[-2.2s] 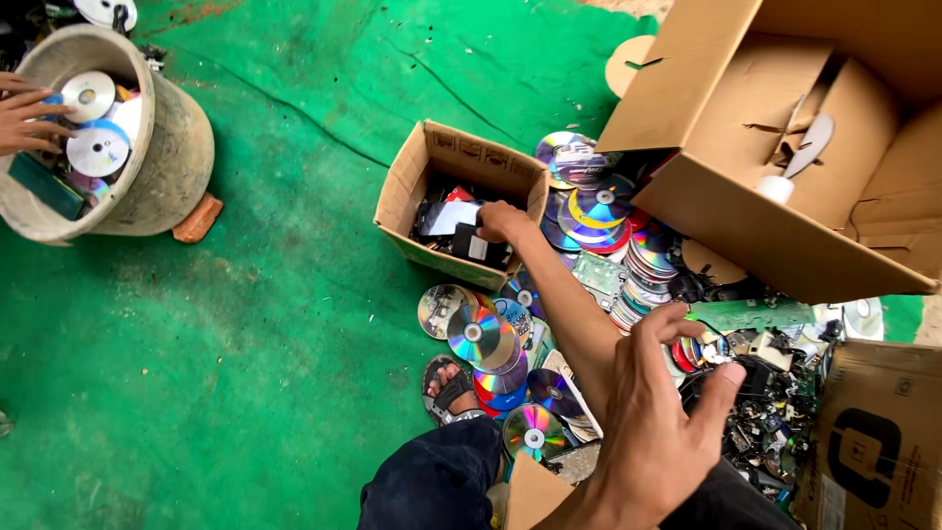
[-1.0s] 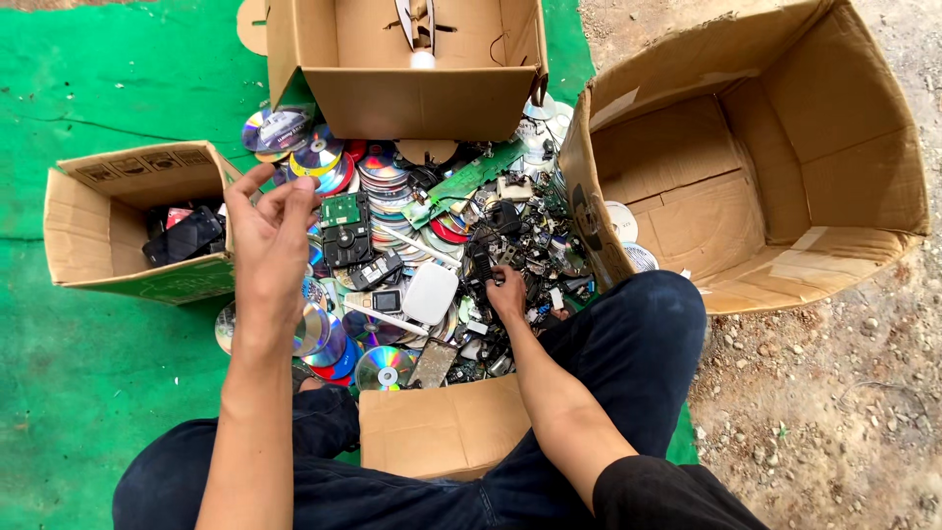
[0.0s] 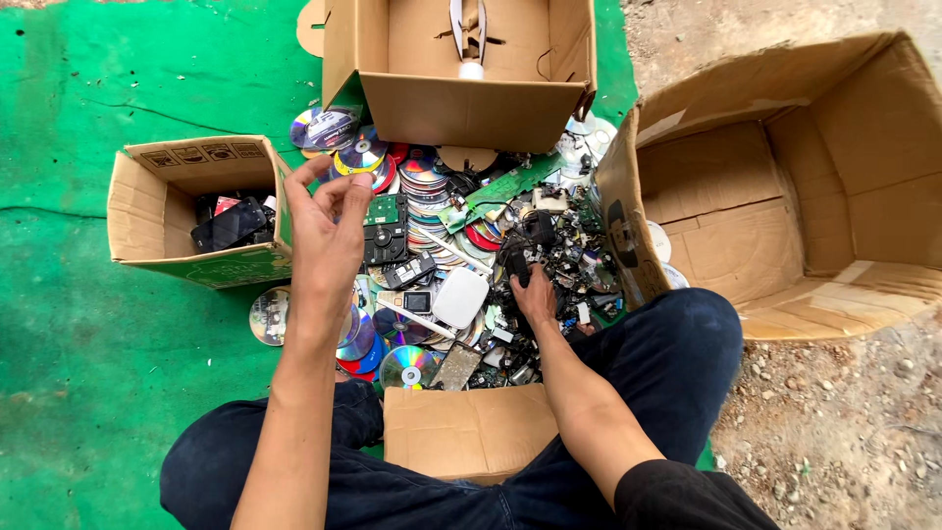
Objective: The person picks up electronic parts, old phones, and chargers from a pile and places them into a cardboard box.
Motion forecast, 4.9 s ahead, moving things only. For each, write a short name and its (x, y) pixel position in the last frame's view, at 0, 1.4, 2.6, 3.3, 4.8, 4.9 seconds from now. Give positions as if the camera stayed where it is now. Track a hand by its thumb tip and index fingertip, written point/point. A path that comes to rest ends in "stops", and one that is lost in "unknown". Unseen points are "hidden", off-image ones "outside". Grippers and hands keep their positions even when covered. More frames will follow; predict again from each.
black power adapter with long cord: (517, 266) (389, 171) (457, 249) (469, 266) (368, 182) (377, 184)
left hand: (365, 176)/(329, 159) (360, 167)/(364, 164) (447, 250)/(443, 204) (462, 257)/(461, 225) (344, 183)/(347, 172) (349, 184)/(353, 173)
right hand: (510, 276)/(525, 272) (436, 251)/(431, 235) (494, 218)/(490, 215) (518, 189)/(506, 199) (436, 245)/(435, 215) (440, 239)/(438, 214)

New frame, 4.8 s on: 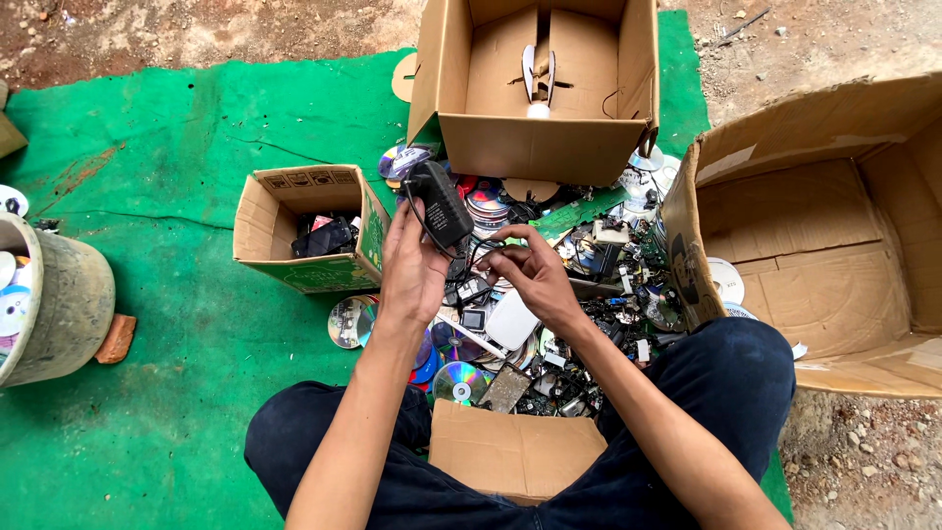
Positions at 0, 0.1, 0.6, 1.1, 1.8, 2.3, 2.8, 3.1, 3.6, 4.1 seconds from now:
black power adapter with long cord: (439, 203) (446, 204) (466, 216) (467, 226) (458, 211) (376, 191) (456, 210) (430, 200) (497, 239) (530, 289)
left hand: (419, 202)/(423, 194) (424, 203)/(428, 195) (445, 211)/(452, 200) (451, 214)/(460, 210) (437, 206)/(443, 201) (368, 195)/(370, 185) (436, 208)/(430, 190) (423, 204)/(403, 187) (493, 238)/(482, 205) (517, 272)/(535, 243)
right hand: (492, 261)/(494, 235) (497, 256)/(497, 234) (516, 248)/(510, 235) (538, 233)/(533, 224) (530, 253)/(533, 223) (539, 237)/(530, 241) (506, 254)/(496, 228) (487, 285)/(478, 271) (524, 266)/(519, 260) (554, 238)/(545, 237)

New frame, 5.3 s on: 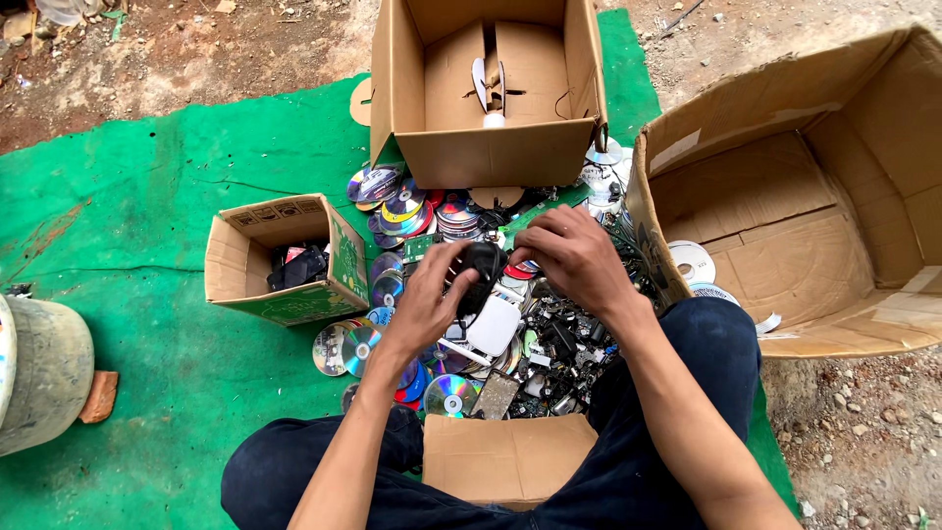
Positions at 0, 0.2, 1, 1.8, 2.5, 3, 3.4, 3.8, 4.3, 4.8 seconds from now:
black power adapter with long cord: (475, 275) (492, 292) (418, 243) (461, 259) (414, 236) (460, 257) (477, 274) (478, 266) (488, 258) (492, 232)
left hand: (472, 271)/(470, 240) (476, 281)/(488, 251) (417, 242)/(398, 225) (451, 259)/(461, 233) (410, 234)/(386, 222) (459, 255)/(444, 229) (475, 262)/(470, 236) (474, 256)/(477, 229) (511, 271)/(500, 233) (518, 269)/(482, 226)
right hand: (508, 251)/(511, 246) (507, 243)/(504, 252) (472, 286)/(472, 284) (490, 250)/(476, 263) (466, 289)/(461, 285) (486, 258)/(484, 241) (483, 251)/(485, 220) (491, 248)/(487, 223) (492, 235)/(504, 222) (472, 263)/(490, 200)

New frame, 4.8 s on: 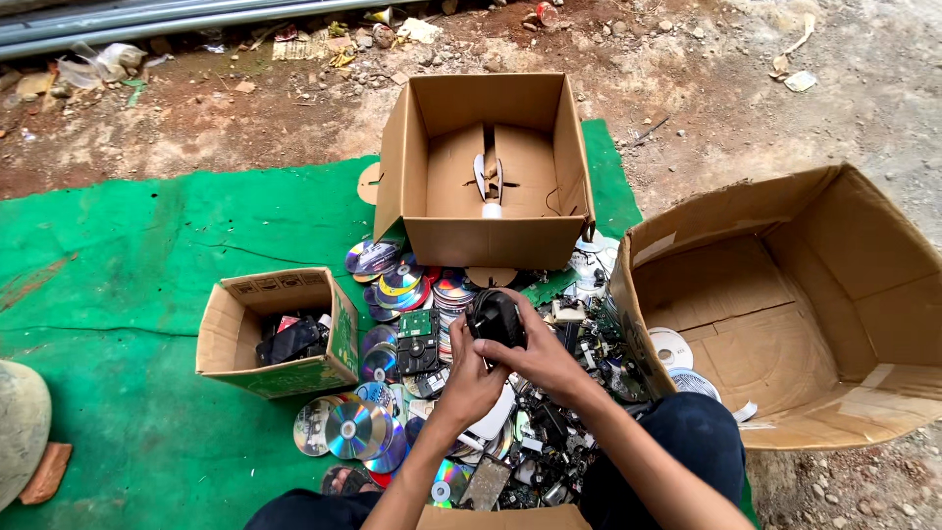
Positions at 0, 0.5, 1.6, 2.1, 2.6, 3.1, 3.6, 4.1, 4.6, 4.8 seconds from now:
black power adapter with long cord: (496, 319) (471, 180) (529, 210) hidden hidden hidden hidden hidden hidden hidden
black charger with wrapped cord: hidden hidden hidden hidden hidden (493, 285) (476, 294) (480, 313) (481, 317) (471, 328)
left hand: (519, 355)/(484, 311) (473, 333)/(436, 302) (397, 287)/(384, 282) (356, 288)/(344, 277) (359, 281)/(351, 269) (373, 276)/(364, 267) (451, 297)/(454, 294) (480, 320)/(470, 290) (462, 313)/(472, 287) (448, 312)/(474, 295)
right hand: (478, 349)/(495, 289) (457, 184)/(465, 165) (502, 226)/(502, 216) (489, 328)/(499, 322) (472, 308)/(485, 291) (498, 283)/(508, 281) (501, 308)/(497, 283) (502, 320)/(502, 293) (499, 326)/(499, 296) (483, 346)/(480, 313)

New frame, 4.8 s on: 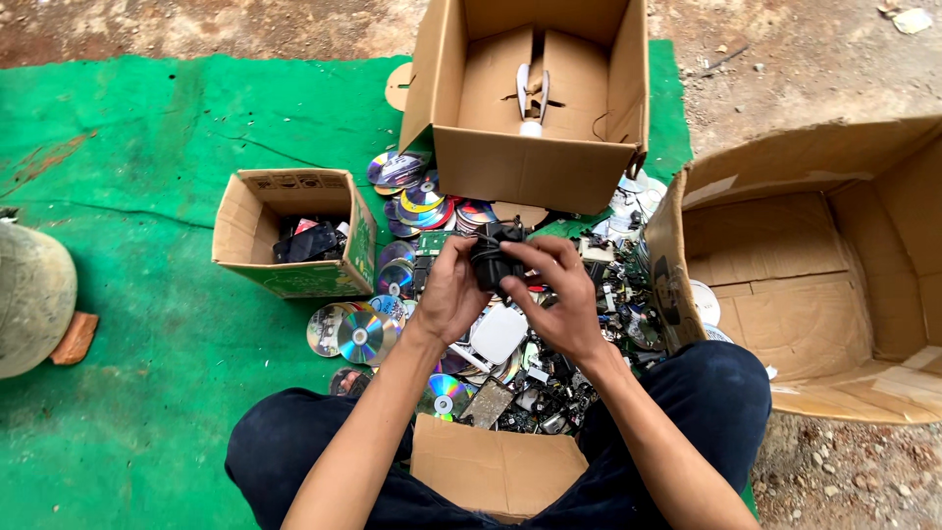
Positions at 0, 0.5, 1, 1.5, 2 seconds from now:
black charger with wrapped cord: (497, 256) (498, 263) (495, 263) (474, 263) (508, 256)
right hand: (509, 277)/(511, 241) (502, 290)/(499, 255) (502, 292)/(498, 256) (495, 300)/(500, 260) (511, 273)/(525, 239)

